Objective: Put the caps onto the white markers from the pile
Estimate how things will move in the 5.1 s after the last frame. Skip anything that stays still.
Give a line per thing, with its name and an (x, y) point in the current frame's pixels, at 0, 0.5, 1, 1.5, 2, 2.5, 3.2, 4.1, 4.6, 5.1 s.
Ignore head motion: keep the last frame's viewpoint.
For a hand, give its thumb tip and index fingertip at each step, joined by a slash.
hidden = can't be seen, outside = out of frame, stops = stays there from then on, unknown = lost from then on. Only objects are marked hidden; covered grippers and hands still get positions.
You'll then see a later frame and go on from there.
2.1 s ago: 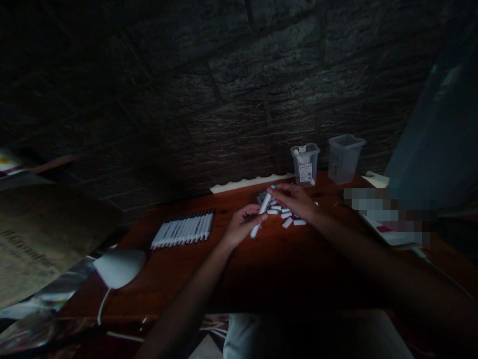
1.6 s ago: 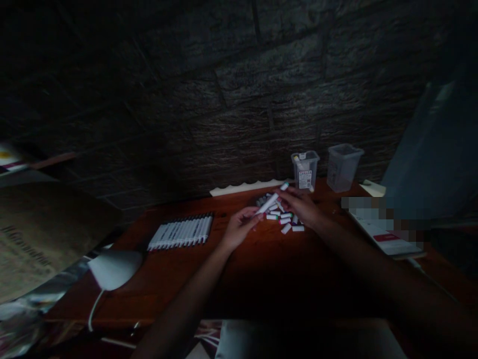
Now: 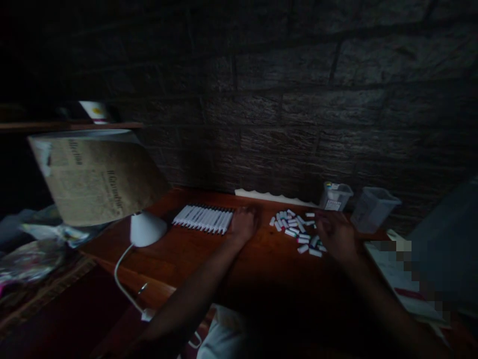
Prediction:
white dual-tip marker: (238, 224) (257, 227) (279, 230) (279, 229) (276, 230) (273, 221) (269, 219) (274, 220) (277, 224) (302, 209)
white cap with green end: (290, 233) (290, 233) (290, 233) (290, 233) (290, 233) (290, 233) (290, 233) (290, 233) (290, 233) (291, 245)
left hand: (256, 220)/(255, 216) (255, 216)/(254, 214) (275, 215)/(275, 206) (283, 224)/(284, 220) (283, 225)/(284, 219) (277, 216)/(275, 214) (273, 212)/(269, 213) (276, 214)/(277, 212) (277, 217)/(280, 213) (291, 245)/(294, 236)
right hand: (318, 221)/(314, 216) (319, 221)/(314, 217) (289, 231)/(284, 233) (286, 237)/(275, 235) (285, 238)/(278, 240) (312, 229)/(308, 230) (308, 230)/(304, 228) (299, 238)/(294, 234) (297, 229)/(294, 230) (303, 226)/(299, 219)

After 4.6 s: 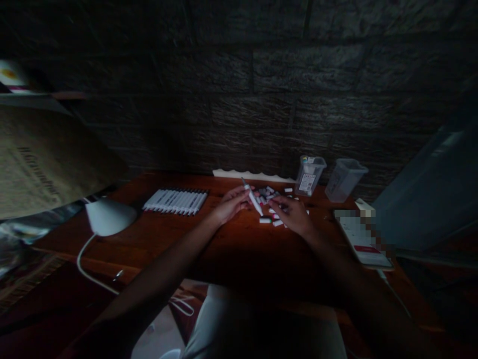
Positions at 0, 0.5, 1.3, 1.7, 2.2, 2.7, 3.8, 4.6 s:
white dual-tip marker: (253, 199) (276, 182) (289, 188) (291, 190) (285, 205) (281, 206) (286, 201) (296, 191)
white cap with green end: (264, 220) (266, 218) (255, 203) (258, 208) (259, 211) (259, 210) (259, 209) (257, 206)
left hand: (250, 193)/(254, 188) (265, 218)/(268, 209) (261, 208)/(262, 206) (266, 215)/(266, 215) (266, 219)/(266, 216) (266, 216)/(266, 217) (267, 217)/(266, 215) (266, 214)/(263, 212)
right hand: (271, 203)/(268, 203) (275, 199)/(272, 192) (281, 191)/(285, 196) (278, 193)/(280, 198) (269, 205)/(267, 203) (267, 208)/(264, 209) (273, 202)/(270, 203) (285, 193)/(282, 190)

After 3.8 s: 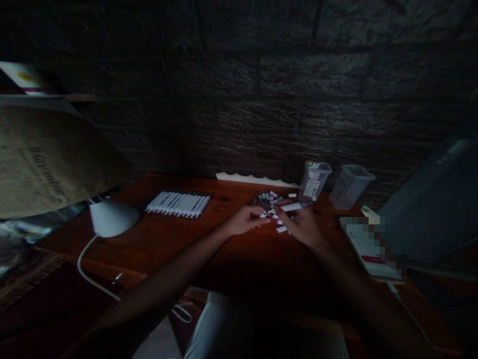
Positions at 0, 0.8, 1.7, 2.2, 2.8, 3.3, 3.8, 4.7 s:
white dual-tip marker: (291, 207) (301, 198) (293, 204) (309, 200) (293, 208) (289, 211) (286, 211) (295, 205)
left hand: (271, 223)/(269, 220) (270, 220)/(267, 218) (270, 217)/(264, 210) (270, 216)/(270, 213) (272, 228)/(267, 221) stops
right hand: (277, 208)/(274, 208) (290, 199)/(287, 196) (279, 205)/(276, 204) (294, 194)/(292, 196) (277, 209)/(275, 209) (276, 213)/(273, 212) (274, 212)/(271, 213) (282, 206)/(280, 208)

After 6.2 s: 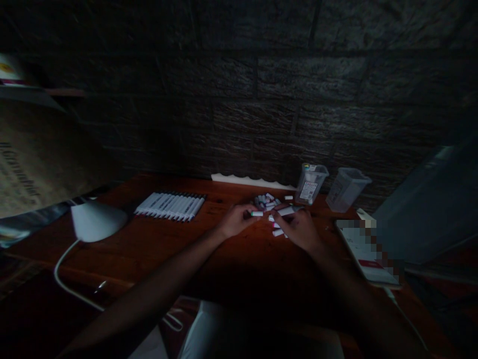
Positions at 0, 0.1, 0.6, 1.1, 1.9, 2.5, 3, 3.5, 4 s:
white dual-tip marker: (285, 211) (283, 212) (278, 217) (276, 220) stops
white cap with green end: (256, 213) (259, 217) (263, 225) (263, 227) (263, 228) (262, 227) (262, 228) (262, 228) hidden
left hand: (260, 219)/(261, 215) (263, 223)/(263, 220) (265, 233)/(264, 230) (265, 234)/(264, 231) (265, 236)/(261, 233) stops
right hand: (274, 212)/(271, 215) (273, 214)/(270, 217) (270, 221)/(265, 220) (268, 223)/(264, 223) stops

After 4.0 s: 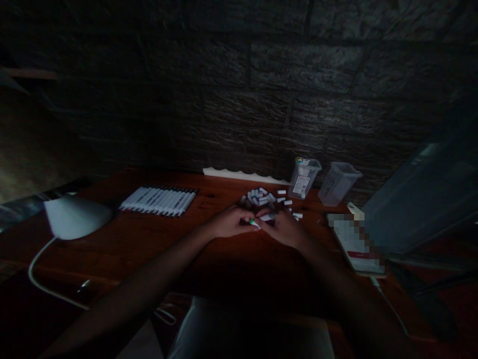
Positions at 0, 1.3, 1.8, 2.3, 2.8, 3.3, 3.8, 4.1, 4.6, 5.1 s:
white dual-tip marker: (267, 216) (295, 196) (297, 194) (299, 194) (292, 200) (291, 197) (288, 199) (285, 198) (285, 197) (287, 195)
white cap with green end: hidden (254, 216) (254, 208) (253, 205) (253, 204) (253, 202) (252, 202) (253, 201) (254, 204) (236, 205)
right hand: (258, 220)/(255, 219) (280, 194)/(279, 203) (283, 191)/(283, 203) (288, 194)/(287, 203) (282, 199)/(283, 211) (278, 196)/(278, 205) (276, 195)/(277, 209) (275, 197)/(278, 211) (283, 191)/(278, 209) (284, 189)/(281, 206)

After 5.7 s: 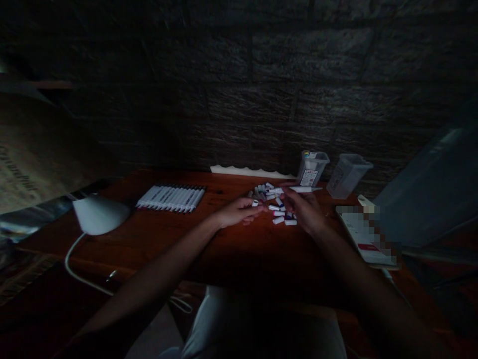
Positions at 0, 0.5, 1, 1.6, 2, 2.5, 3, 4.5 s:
white dual-tip marker: (299, 189) (293, 201) (288, 198) (295, 197) (288, 199) (293, 197) (295, 188) (292, 194)
left hand: (265, 210)/(267, 212) (267, 217)/(267, 215) (266, 212)/(266, 213) (268, 212)/(271, 210) (265, 210)/(266, 214) (263, 201)/(261, 211) (265, 205)/(266, 208) (241, 200)/(249, 199)
right hand: (284, 190)/(281, 193) (275, 199)/(275, 198) (275, 198)/(273, 195) (277, 196)/(278, 195) (275, 199)/(272, 195) (280, 192)/(279, 189) (285, 190)/(285, 196) (281, 194)/(280, 193)

